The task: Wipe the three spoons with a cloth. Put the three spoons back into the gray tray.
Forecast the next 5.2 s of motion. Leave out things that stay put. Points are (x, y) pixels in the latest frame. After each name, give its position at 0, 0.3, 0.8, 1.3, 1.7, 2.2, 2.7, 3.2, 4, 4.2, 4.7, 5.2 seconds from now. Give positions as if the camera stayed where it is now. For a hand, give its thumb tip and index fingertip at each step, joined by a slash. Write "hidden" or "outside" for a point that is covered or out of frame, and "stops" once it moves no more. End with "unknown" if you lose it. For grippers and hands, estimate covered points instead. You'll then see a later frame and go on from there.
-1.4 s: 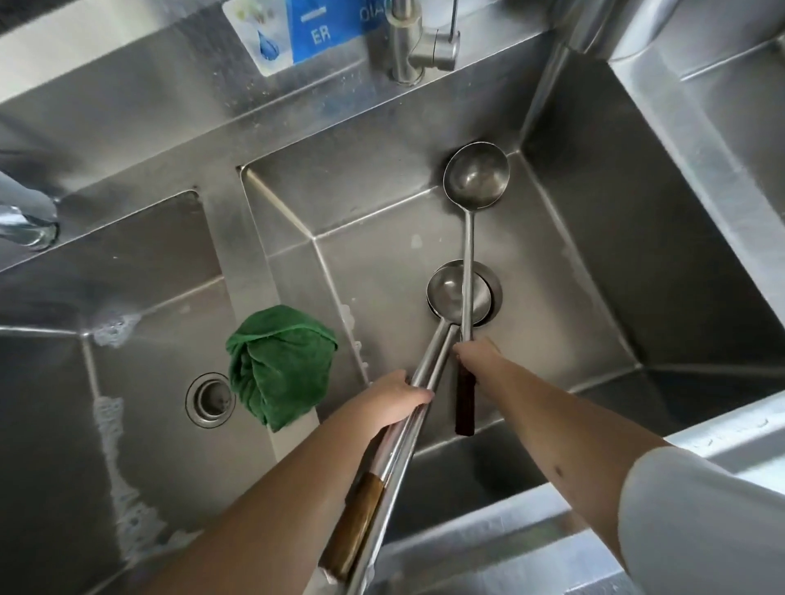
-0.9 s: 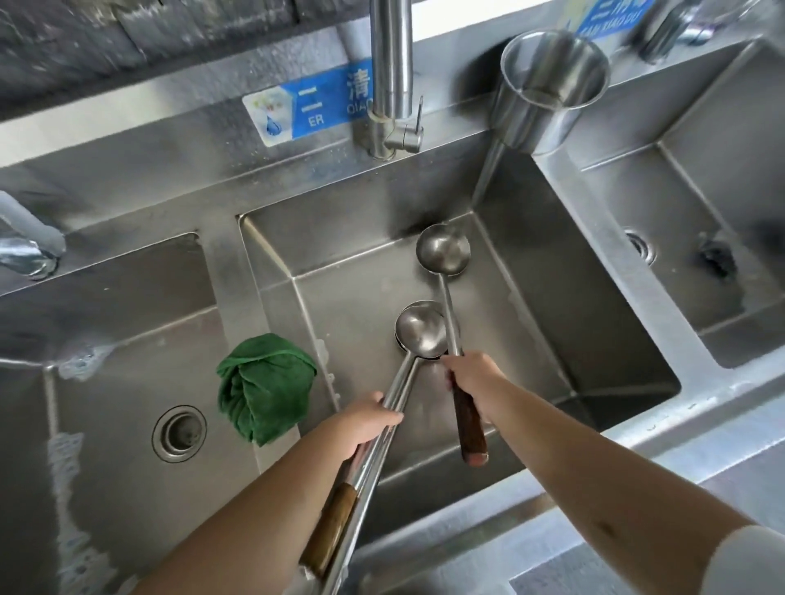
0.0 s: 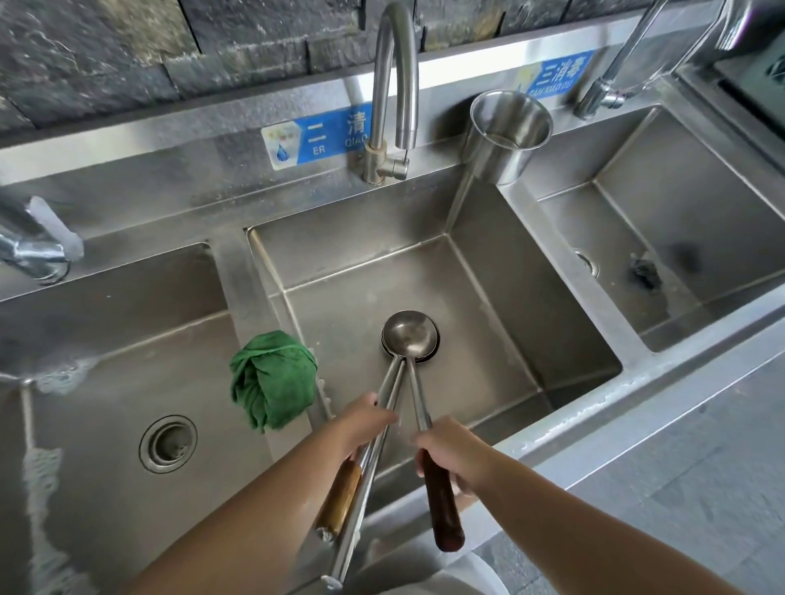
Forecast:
steel ladle with dark wooden handle: (420, 402) (401, 398) (398, 405) (409, 410) (425, 397) (383, 365) (188, 499) outside hidden hidden hidden hidden
pair of long steel ladles: (379, 423) (380, 410) (382, 409) (389, 412) (402, 401) (355, 373) (143, 527) outside hidden hidden hidden hidden
left hand: (398, 414)/(377, 397) (407, 408)/(384, 400) (405, 396)/(404, 415) (410, 405)/(414, 418) (425, 403)/(425, 423) (388, 385)/(387, 403) (188, 563)/(206, 583) outside unknown
right hand: (415, 442)/(417, 453) (410, 398)/(410, 412) (390, 375)/(387, 391) (392, 384)/(383, 388) (398, 380)/(393, 390) (343, 352)/(340, 366) (120, 508)/(119, 530) outside unknown

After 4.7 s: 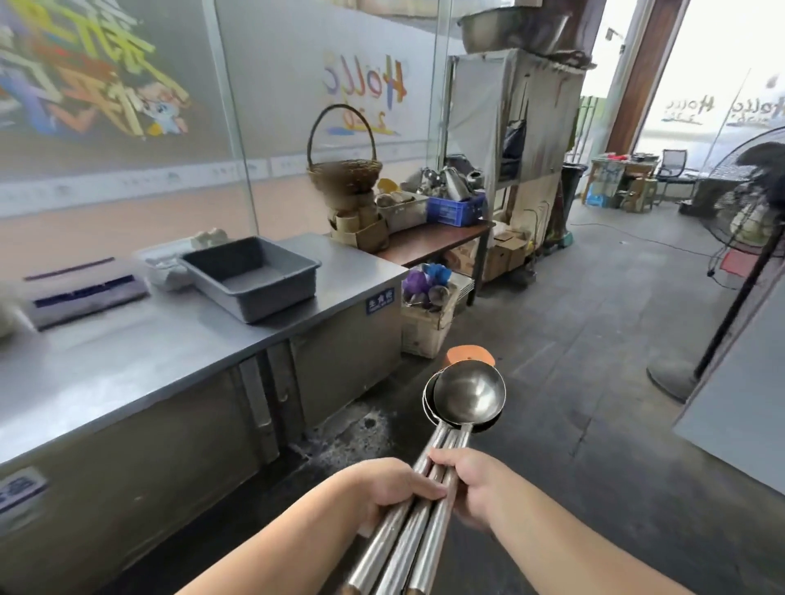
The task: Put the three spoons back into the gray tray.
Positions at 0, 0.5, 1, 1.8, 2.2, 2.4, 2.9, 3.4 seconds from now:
steel ladle with dark wooden handle: (453, 472) (358, 378) (333, 302) (270, 270) (269, 266) (271, 267) (266, 268) (264, 272)
pair of long steel ladles: (428, 472) (340, 382) (320, 307) (259, 274) (261, 270) (263, 270) (260, 271) (257, 274)
left hand: (445, 502)/(439, 519) (355, 391)/(355, 407) (335, 305)/(337, 316) (269, 266)/(272, 275) (269, 263)/(272, 269) (272, 264)/(275, 267) (266, 269)/(269, 273) (258, 265)/(255, 270)
right hand: (421, 460)/(418, 472) (334, 378)/(332, 388) (316, 303)/(315, 306) (254, 271)/(255, 273) stops

